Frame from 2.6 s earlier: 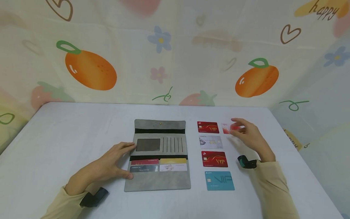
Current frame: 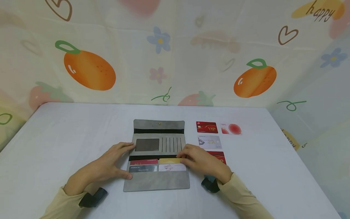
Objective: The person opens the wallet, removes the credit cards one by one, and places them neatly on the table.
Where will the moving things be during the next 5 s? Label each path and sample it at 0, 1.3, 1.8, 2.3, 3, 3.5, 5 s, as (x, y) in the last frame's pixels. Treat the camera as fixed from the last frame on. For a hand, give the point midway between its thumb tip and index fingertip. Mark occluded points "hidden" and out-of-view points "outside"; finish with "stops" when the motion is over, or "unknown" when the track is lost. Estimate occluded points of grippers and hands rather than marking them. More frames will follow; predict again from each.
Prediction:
gold card: (172, 161) (173, 159) (173, 159) (173, 158) (172, 156) (173, 157) (194, 145)
right hand: (175, 159) (176, 156) (175, 157) (175, 155) (175, 153) (174, 155) (194, 141)

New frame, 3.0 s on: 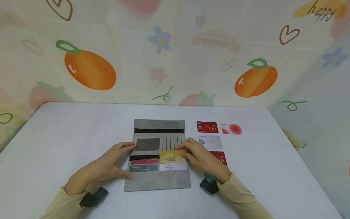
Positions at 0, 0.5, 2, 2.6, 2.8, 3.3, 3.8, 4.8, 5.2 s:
gold card: (173, 156) (173, 157) (194, 145) (211, 139) (219, 140) (229, 141) (236, 141) stops
right hand: (175, 153) (174, 155) (195, 141) (212, 135) (218, 134) (228, 136) (234, 135) (235, 138) (236, 137)

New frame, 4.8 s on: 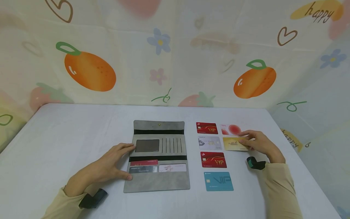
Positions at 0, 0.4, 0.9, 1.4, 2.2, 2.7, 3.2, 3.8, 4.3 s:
right hand: (235, 138) (235, 138) (237, 138) (231, 135) (213, 137) (199, 145) (189, 151) (178, 162) (174, 167)

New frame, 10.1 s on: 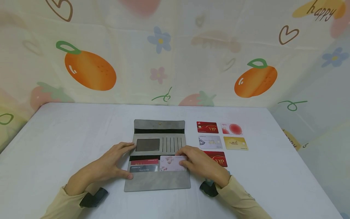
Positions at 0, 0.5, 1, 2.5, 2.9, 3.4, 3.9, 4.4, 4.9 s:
pale pink floral card: (173, 163) (173, 162) (173, 162) (204, 158) (217, 158) (231, 159) (241, 157) stops
right hand: (175, 160) (172, 159) (171, 159) (201, 154) (215, 154) (227, 153) (238, 151) (241, 153) (239, 155)

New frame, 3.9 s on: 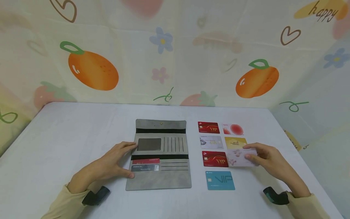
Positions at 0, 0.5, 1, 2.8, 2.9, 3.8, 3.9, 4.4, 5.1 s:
right hand: (239, 152) (242, 153) (240, 155) (215, 150) (212, 151) (185, 156) (183, 157) (170, 159) (158, 158)

